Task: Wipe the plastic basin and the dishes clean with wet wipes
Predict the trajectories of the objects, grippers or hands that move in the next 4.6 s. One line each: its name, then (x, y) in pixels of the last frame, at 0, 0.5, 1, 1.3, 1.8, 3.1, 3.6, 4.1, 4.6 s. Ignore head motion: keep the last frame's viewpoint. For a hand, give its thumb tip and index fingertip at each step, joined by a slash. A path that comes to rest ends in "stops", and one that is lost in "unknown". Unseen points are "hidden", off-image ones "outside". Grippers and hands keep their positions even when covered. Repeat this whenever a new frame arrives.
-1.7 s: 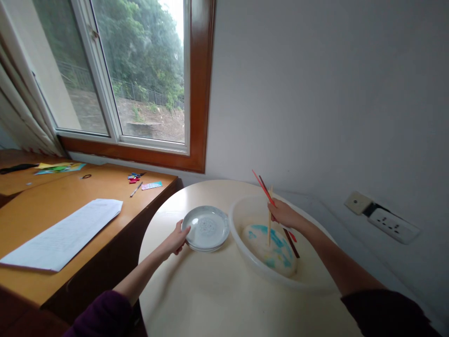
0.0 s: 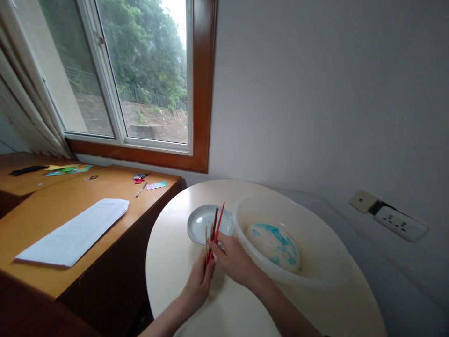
white plastic basin with blue print: (284, 243) (284, 243) (284, 243) (284, 243) (284, 243) (279, 232) (245, 182) (224, 183) (223, 185)
bunch of red and wooden chopsticks: (212, 243) (212, 257) (214, 257) (220, 260) (217, 257) (179, 244) (180, 241) (180, 241) (177, 245)
white wet wipe: hidden hidden hidden (231, 255) (238, 250) hidden (268, 210) (239, 206) (258, 232)
left hand: (214, 258)/(217, 249) (217, 267)/(218, 251) unknown
right hand: (210, 241)/(209, 250) (212, 256)/(210, 265) (210, 260)/(211, 270) (213, 254)/(220, 267) (222, 246)/(219, 246) (323, 255)/(330, 270) (264, 193)/(261, 195) (237, 190)/(234, 193) (257, 219)/(256, 218)

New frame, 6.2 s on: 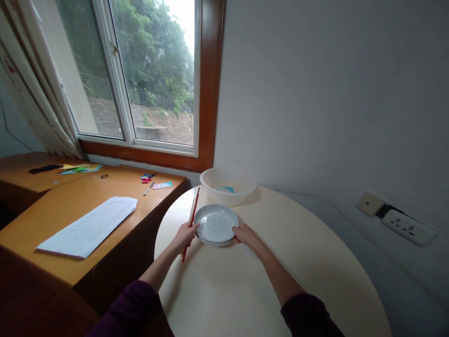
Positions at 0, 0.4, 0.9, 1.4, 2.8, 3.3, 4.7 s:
bunch of red and wooden chopsticks: (190, 226) (192, 224) (193, 223) (192, 224) (259, 236) (266, 235) (204, 240)
stack of pale grey plates: (216, 224) (216, 224) (217, 224) (218, 224) (294, 247) (304, 248) (207, 218)
white wet wipe: hidden hidden (249, 251) (250, 252) (330, 302) (341, 304) (230, 259)
left hand: (200, 222)/(197, 230) (200, 225)/(200, 228) (201, 222)/(196, 232) (200, 224)/(195, 231) (268, 239)/(267, 243) (277, 240)/(275, 244) (195, 241)/(194, 241)
right hand: (229, 228)/(231, 230) (230, 227)/(230, 229) (230, 226)/(230, 226) (230, 226)/(231, 228) (311, 259)/(318, 269) (323, 266)/(330, 273) (225, 224)/(222, 233)

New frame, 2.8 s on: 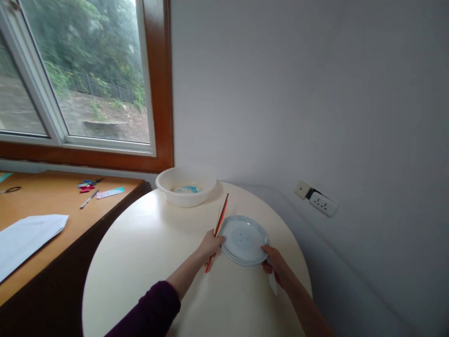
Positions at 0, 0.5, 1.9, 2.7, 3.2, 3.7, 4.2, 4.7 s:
white plastic basin with blue print: (186, 185) (186, 185) (186, 185) (186, 185) (186, 185) (186, 185) (186, 185) (198, 187)
bunch of red and wooden chopsticks: (217, 233) (224, 231) (155, 251) (164, 267) (164, 267) (163, 264) stops
stack of pale grey plates: (243, 240) (252, 238) (152, 228) stops
white wet wipe: (272, 282) (280, 280) (185, 265) (232, 251) (230, 249) (232, 248) (234, 242) (235, 237)
left hand: (225, 235)/(223, 239) (233, 234)/(231, 238) (142, 255)/(143, 256) (146, 276)/(156, 264) (147, 270)/(155, 268) (150, 273)/(158, 269) (156, 238)/(160, 237) unknown
right hand: (260, 246)/(264, 254) (269, 250)/(273, 255) (181, 228)/(178, 238) (234, 241)/(230, 233) (231, 238)/(232, 232) (233, 236)/(234, 234) (237, 236)/(237, 233) (242, 233)/(242, 228)

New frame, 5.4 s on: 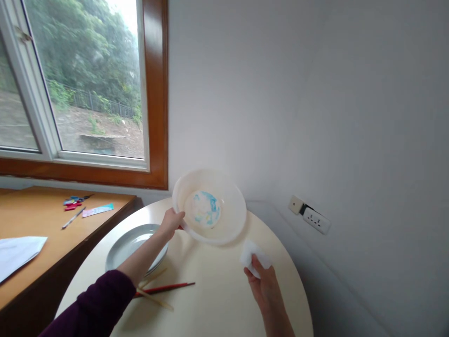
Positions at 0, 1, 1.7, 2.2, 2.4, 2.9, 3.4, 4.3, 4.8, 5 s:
white plastic basin with blue print: (209, 207) (245, 309) outside stops
white wet wipe: (254, 257) (252, 248) (216, 279) (203, 282) (202, 275) (200, 289) (204, 299) (228, 289) (214, 314) (208, 275)
left hand: (186, 212)/(186, 209) (196, 273)/(194, 269) (222, 283)/(219, 300) (212, 288)/(204, 302) (215, 295)/(205, 310) (207, 295)/(198, 317) (186, 286)/(172, 302) (218, 283)/(217, 275) (219, 273)/(210, 285) (214, 265)/(216, 276)
right hand: (251, 254)/(252, 252) (248, 252)/(246, 250) (226, 293)/(216, 290) (209, 309)/(206, 299) (205, 307)/(205, 309) (207, 309)/(202, 322) (232, 288)/(226, 298) (221, 260)/(224, 264) (227, 254)/(230, 250) (219, 271)/(216, 275)

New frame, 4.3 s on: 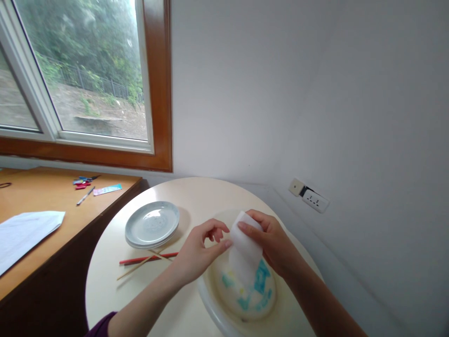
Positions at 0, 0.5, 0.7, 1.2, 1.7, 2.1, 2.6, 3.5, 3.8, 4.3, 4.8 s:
white wet wipe: (244, 247) (232, 266) (225, 238) (222, 230) (225, 232) (231, 247) (230, 254) (247, 243) (288, 233) (235, 275) (238, 257)
left hand: (235, 243)/(232, 239) (236, 235)/(226, 246) (230, 230)/(231, 239) (228, 233)/(225, 235) (227, 237)/(228, 239) (214, 236)/(210, 240) (207, 242)/(204, 245) (216, 218)/(213, 228) (208, 224)/(204, 226) (209, 247)/(214, 236) (212, 255)/(222, 219)
right hand: (238, 225)/(239, 230) (240, 222)/(244, 218) (234, 235)/(232, 238) (231, 235)/(225, 234) (230, 237)/(223, 238) (245, 222)/(244, 226) (242, 218)/(241, 223) (264, 223)/(259, 225) (274, 211)/(274, 214) (232, 275)/(226, 267) (221, 255)/(218, 231)

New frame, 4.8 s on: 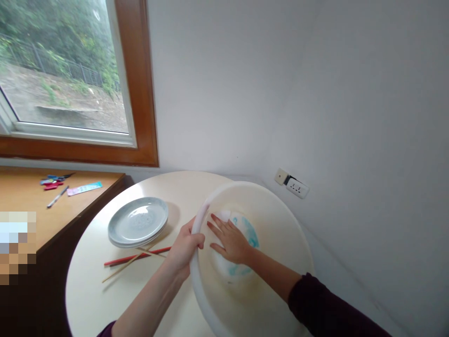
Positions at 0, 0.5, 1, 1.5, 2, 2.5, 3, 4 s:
white plastic basin with blue print: (249, 257) (242, 248) (244, 243) (236, 238) (239, 245) (229, 233) (236, 236) (244, 236)
white wet wipe: (229, 245) (232, 223) (226, 230) (215, 243) (206, 204) (194, 236) (217, 288) (237, 247)
left hand: (203, 247)/(212, 210) (206, 244)/(206, 205) (206, 247)/(201, 208) (197, 241)/(196, 210) (181, 218)/(195, 206) (191, 214)/(196, 202) (200, 227)/(199, 201) (208, 225)/(212, 203)
right hand: (212, 245)/(208, 223) (242, 231)/(243, 216) unknown

